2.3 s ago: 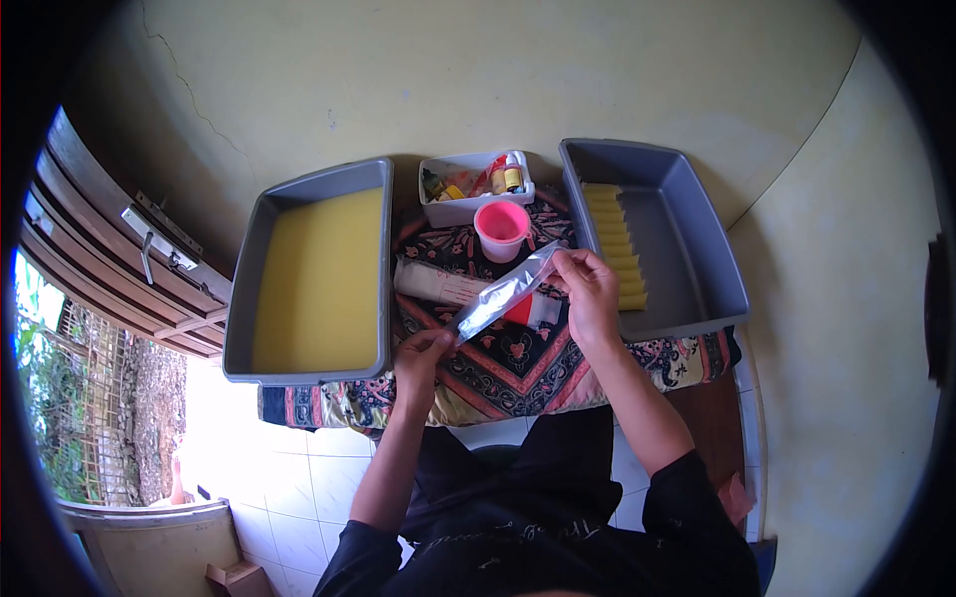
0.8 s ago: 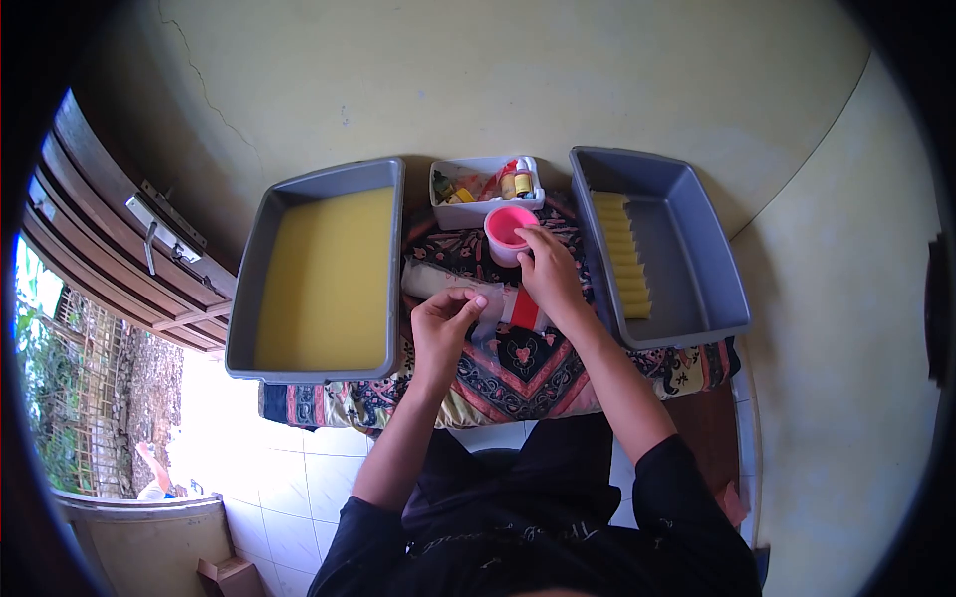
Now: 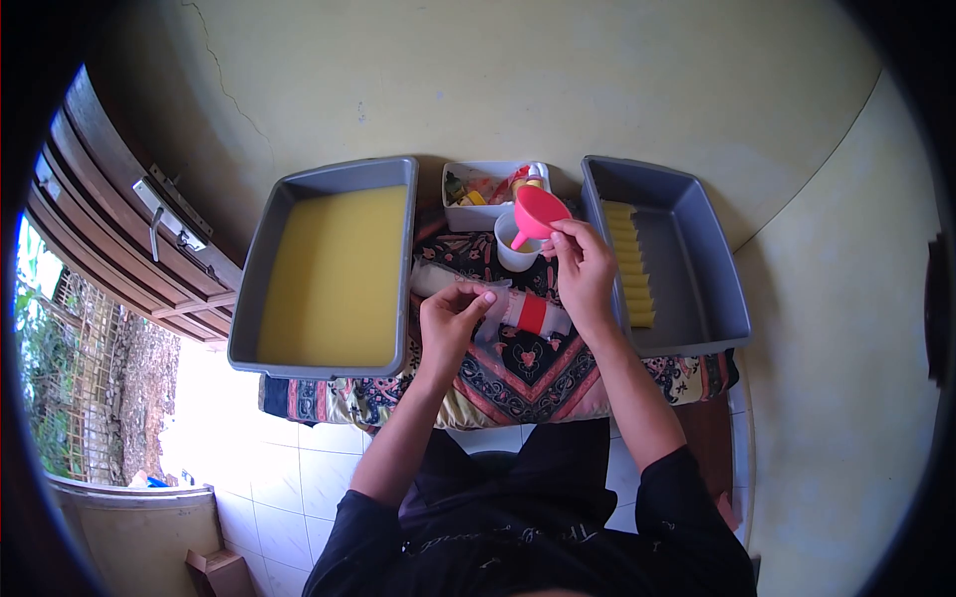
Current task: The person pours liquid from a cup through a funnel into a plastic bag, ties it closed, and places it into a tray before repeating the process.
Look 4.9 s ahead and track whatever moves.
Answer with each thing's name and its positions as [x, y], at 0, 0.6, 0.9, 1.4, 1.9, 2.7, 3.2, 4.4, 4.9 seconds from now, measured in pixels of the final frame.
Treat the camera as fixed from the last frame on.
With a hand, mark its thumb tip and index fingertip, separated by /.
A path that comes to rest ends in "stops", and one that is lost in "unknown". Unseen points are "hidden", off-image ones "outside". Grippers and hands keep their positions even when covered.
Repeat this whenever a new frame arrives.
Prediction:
narrow clear plastic bag: [491, 316] [509, 316] [509, 318] [505, 321] [505, 323] [511, 323] [512, 326] stops
pink plastic funnel: [536, 215] [559, 244] [553, 248] [561, 249] [571, 250] [580, 254] [580, 260] [586, 265] [575, 266]
left hand: [492, 292]/[489, 290] [513, 284]/[508, 281] [514, 282]/[510, 277] [505, 283]/[505, 278] [509, 290]/[508, 284] [515, 291]/[520, 286] [519, 296]/[517, 291] [522, 299]/[522, 291] [526, 302]/[529, 294]
right hand: [557, 228]/[554, 222] [584, 261]/[579, 250] [577, 271]/[572, 260] [586, 271]/[581, 262] [599, 274]/[594, 263] [606, 275]/[602, 265] [606, 282]/[602, 270] [621, 274]/[611, 265] unknown

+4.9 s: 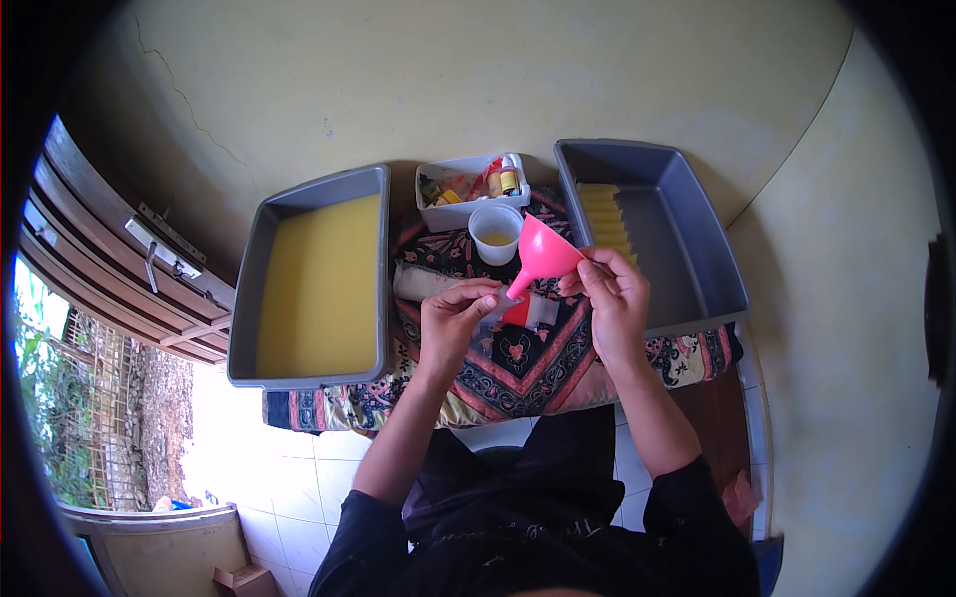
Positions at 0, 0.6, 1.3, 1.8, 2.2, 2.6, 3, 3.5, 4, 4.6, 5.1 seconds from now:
narrow clear plastic bag: [490, 322] [494, 321] [475, 336] [481, 333] [491, 329] [488, 324] [482, 328] [479, 327] [479, 329] [459, 320] [456, 315]
pink plastic funnel: [533, 254] [521, 258] [441, 276] [464, 279] [483, 253] [484, 258] [476, 258] [474, 258] [473, 258] [439, 249] [439, 248]
translucent white plastic cup: [496, 234] [496, 234] [493, 234] [486, 202] [485, 176] [472, 167] [462, 168] [470, 170] [469, 171] [517, 184] [500, 248]
left hand: [497, 296]/[499, 287] [494, 292]/[495, 280] [457, 305]/[454, 289] [472, 311]/[470, 297] [488, 289]/[484, 274] [490, 287]/[483, 268] [483, 288]/[476, 273] [482, 289]/[477, 272] [483, 290]/[476, 273] [455, 285]/[450, 270] [454, 282]/[447, 267]

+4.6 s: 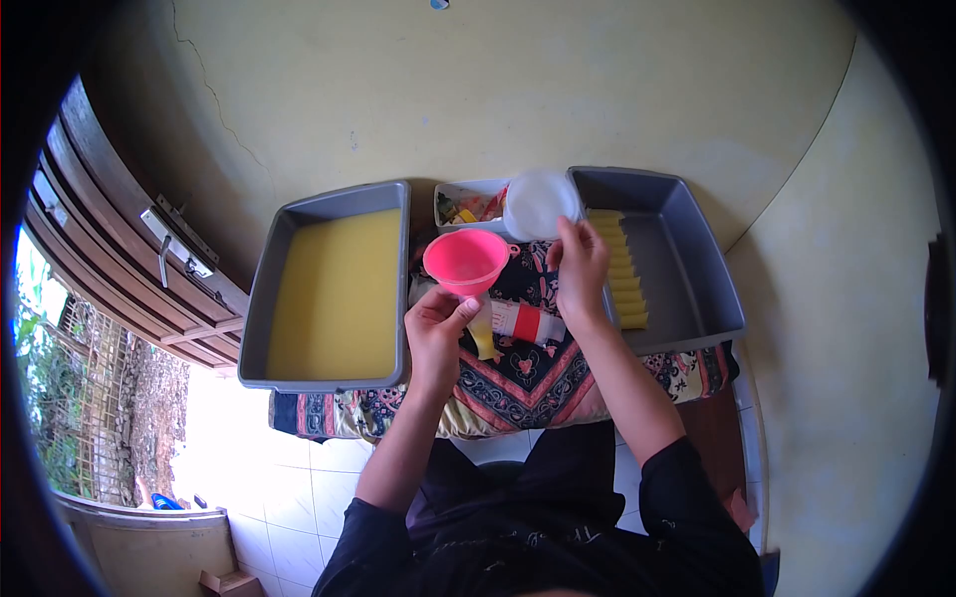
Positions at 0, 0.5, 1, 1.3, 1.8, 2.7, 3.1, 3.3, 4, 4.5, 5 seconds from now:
narrow clear plastic bag: [481, 330] [478, 325] [487, 324] [485, 321] [488, 316] [529, 316] [529, 321] [530, 320] [532, 323] [519, 326] [526, 350]
pink plastic funnel: [466, 263] [465, 261] [506, 237] [513, 238] [514, 258] stops
translucent white plastic cup: [541, 206] [515, 266] [513, 284] stops
left hand: [479, 297]/[474, 283] [478, 294]/[471, 280] [488, 291]/[478, 271] [482, 284]/[472, 276] [490, 274]/[482, 269] [514, 297]/[525, 299] [516, 307]/[525, 309] [517, 307]/[526, 310] [518, 303]/[528, 306] [520, 290]/[519, 282] [513, 328]/[554, 336]
right hand: [561, 215]/[561, 236] [530, 260]/[549, 257] [522, 256]/[536, 240] [517, 256]/[533, 245] [498, 302]/[501, 281] [528, 255]/[534, 259] [528, 270]/[531, 275] [529, 270]/[532, 276] [530, 276]/[531, 280] [538, 283]/[536, 278] [537, 295]/[537, 299]

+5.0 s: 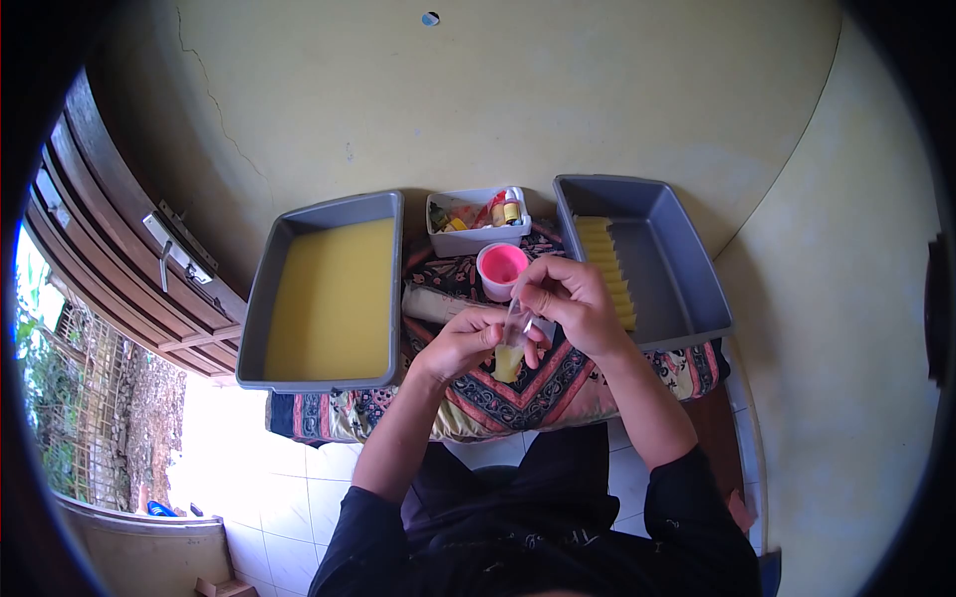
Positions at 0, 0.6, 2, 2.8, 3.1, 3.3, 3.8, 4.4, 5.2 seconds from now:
narrow clear plastic bag: [511, 343] [495, 338] [512, 342] [510, 351] [509, 354] [507, 362] [503, 373] [503, 354] [497, 370]
left hand: [498, 322]/[539, 331] [500, 310]/[506, 327] [505, 344]/[496, 356] [510, 347]/[510, 340] [510, 352]/[506, 344] [512, 357]/[507, 350] [510, 347]/[508, 345] [505, 346]/[501, 338] [496, 348]/[500, 342]
right hand: [520, 290]/[520, 294] [526, 304]/[506, 283] [544, 317]/[543, 336] [520, 332]/[523, 332] [512, 341]/[513, 348] [515, 349]/[516, 352] [510, 345]/[515, 339] [509, 349]/[514, 336] [508, 347]/[507, 337]

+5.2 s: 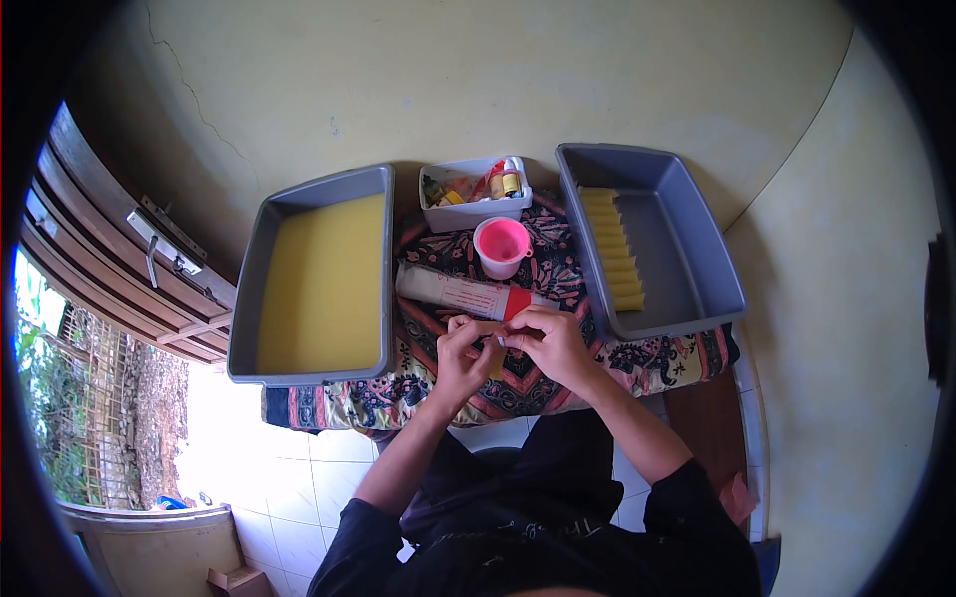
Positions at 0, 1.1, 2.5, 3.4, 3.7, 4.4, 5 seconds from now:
narrow clear plastic bag: [496, 358] [499, 345] [529, 357] [493, 347] [494, 349] [497, 344] [502, 346]
left hand: [495, 334]/[499, 327] [506, 342]/[498, 332] [522, 340]/[508, 323] [504, 325]/[502, 320] [504, 331]/[501, 328] [508, 332]/[503, 326] [516, 342]/[511, 337]
right hand: [508, 333]/[507, 322] [502, 331]/[499, 326] [557, 288]/[559, 306] [516, 301]/[519, 317] [521, 301]/[523, 317] [523, 295]/[522, 313] [530, 303]/[534, 323]

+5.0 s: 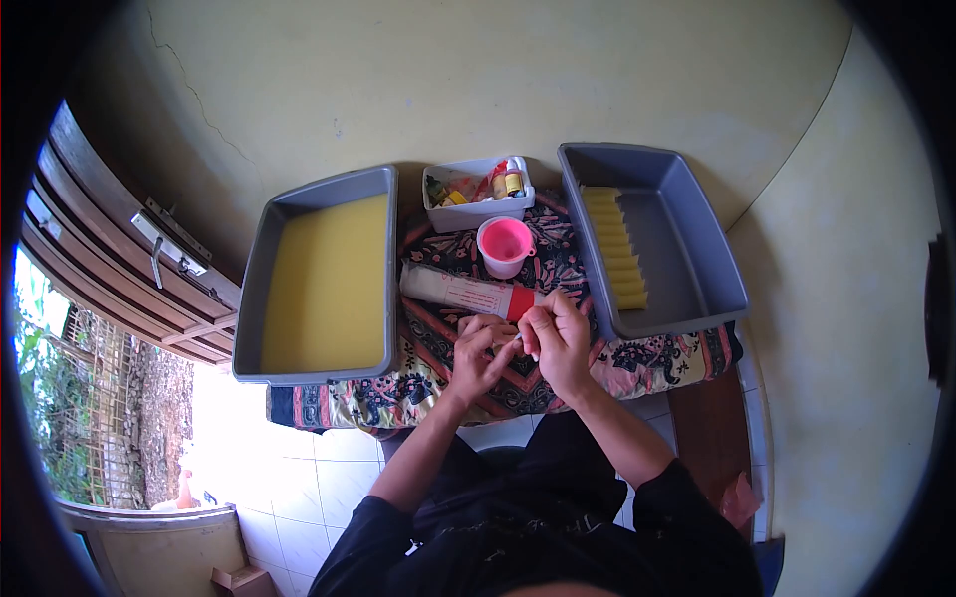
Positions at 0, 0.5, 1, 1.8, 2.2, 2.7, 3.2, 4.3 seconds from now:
narrow clear plastic bag: [505, 345] [502, 342] [521, 314] [649, 297] [636, 312] stops
left hand: [519, 341]/[514, 336] [494, 321]/[481, 308] [471, 300]/[477, 300] [623, 289]/[626, 285] [608, 295]/[607, 305] [614, 302]/[604, 303] [621, 304]/[603, 300] [620, 291]/[608, 293]
right hand: [532, 302]/[536, 321] [518, 314]/[548, 256] [560, 312]/[561, 304] [679, 285]/[677, 285] [662, 302]/[656, 301] [654, 297]/[650, 299] [656, 322]/[647, 319] [651, 306]/[652, 288]

